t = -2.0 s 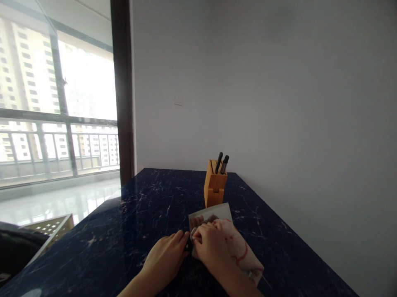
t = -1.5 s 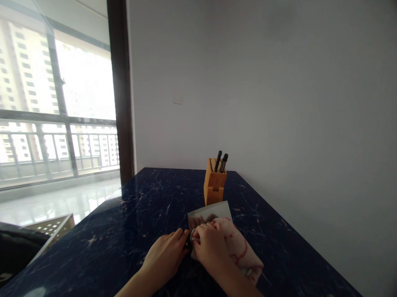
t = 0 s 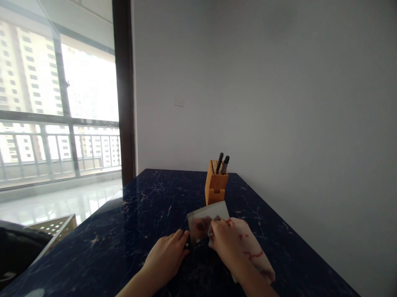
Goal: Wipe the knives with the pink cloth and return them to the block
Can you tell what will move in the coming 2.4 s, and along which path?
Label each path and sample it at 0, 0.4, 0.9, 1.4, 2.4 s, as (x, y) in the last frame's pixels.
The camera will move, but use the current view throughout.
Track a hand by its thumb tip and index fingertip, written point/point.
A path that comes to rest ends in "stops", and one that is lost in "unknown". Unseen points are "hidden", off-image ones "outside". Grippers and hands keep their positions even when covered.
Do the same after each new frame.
pink patterned cloth: (246, 243) (256, 243) (257, 240) (245, 240) (236, 237)
right hand: (215, 235)/(210, 233) (228, 230)/(225, 221) (233, 209)/(231, 211) (214, 221)/(210, 223) (206, 223)/(201, 224)

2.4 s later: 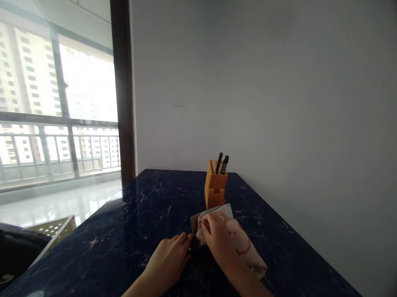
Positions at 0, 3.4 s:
steel cleaver with black handle: (195, 224) (149, 217)
pink patterned cloth: (236, 237) (243, 232)
left hand: (188, 253)/(195, 239) (168, 213)/(166, 221)
right hand: (206, 224)/(201, 224) (220, 226)/(214, 225)

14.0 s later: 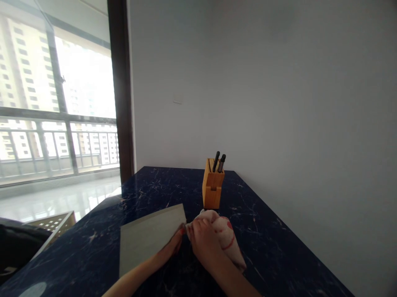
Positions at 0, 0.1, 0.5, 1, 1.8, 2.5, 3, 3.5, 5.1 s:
steel cleaver with black handle: (160, 233) (160, 232) (160, 229) (161, 232) (158, 225) (160, 229) (160, 230) (161, 232) (154, 223)
pink patterned cloth: (224, 234) (224, 234) (233, 235) (230, 235) (237, 237) (230, 236) (230, 237) (236, 242) (237, 244)
right hand: (192, 228)/(191, 232) (195, 227)/(193, 231) (205, 218)/(204, 223) (200, 220)/(199, 225) (213, 215)/(210, 220) (200, 224)/(198, 229) (202, 220)/(201, 225) (216, 210)/(216, 218) (214, 217)/(210, 217)

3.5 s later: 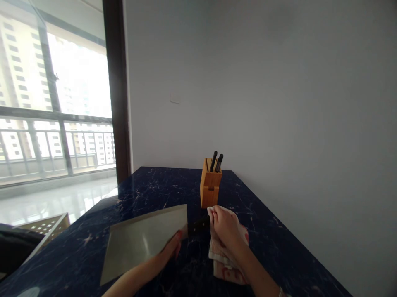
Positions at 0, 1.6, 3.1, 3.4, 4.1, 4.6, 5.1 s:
steel cleaver with black handle: (158, 233) (151, 224) (167, 211) (161, 208) (145, 203) (153, 205) (158, 210)
pink patterned cloth: (233, 242) (234, 243) (234, 243) (234, 243) (237, 235) (239, 231) (238, 230)
left hand: (183, 232)/(175, 259) (171, 221)/(170, 243) (165, 215)/(167, 209) (162, 214)/(162, 209) (149, 208)/(148, 207) (156, 212)/(157, 210) (165, 216)/(165, 215)
right hand: (214, 210)/(213, 217) (211, 217)/(207, 217) (196, 217)/(195, 217) (205, 213)/(203, 209) unknown

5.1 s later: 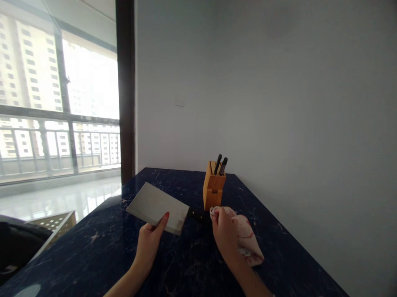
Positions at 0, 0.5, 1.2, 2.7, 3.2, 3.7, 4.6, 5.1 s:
steel cleaver with black handle: (164, 210) (172, 216) (172, 218) (172, 217) (170, 218) (175, 217) (175, 217) (173, 214)
pink patterned cloth: (243, 234) (232, 235) (233, 236) (244, 238) (245, 239) (243, 240) stops
left hand: (171, 216)/(170, 216) (182, 225)/(180, 222) (182, 225)/(182, 220) (175, 221)/(174, 217) (173, 222)/(172, 219) (184, 226)/(184, 218) (183, 226)/(184, 218) (177, 222)/(176, 216)
right hand: (216, 215)/(214, 214) (201, 216)/(199, 219) (202, 220)/(201, 223) (222, 224)/(218, 220) (219, 226)/(217, 223) (214, 219)/(212, 219) (213, 217)/(210, 217) (216, 222)/(215, 222)

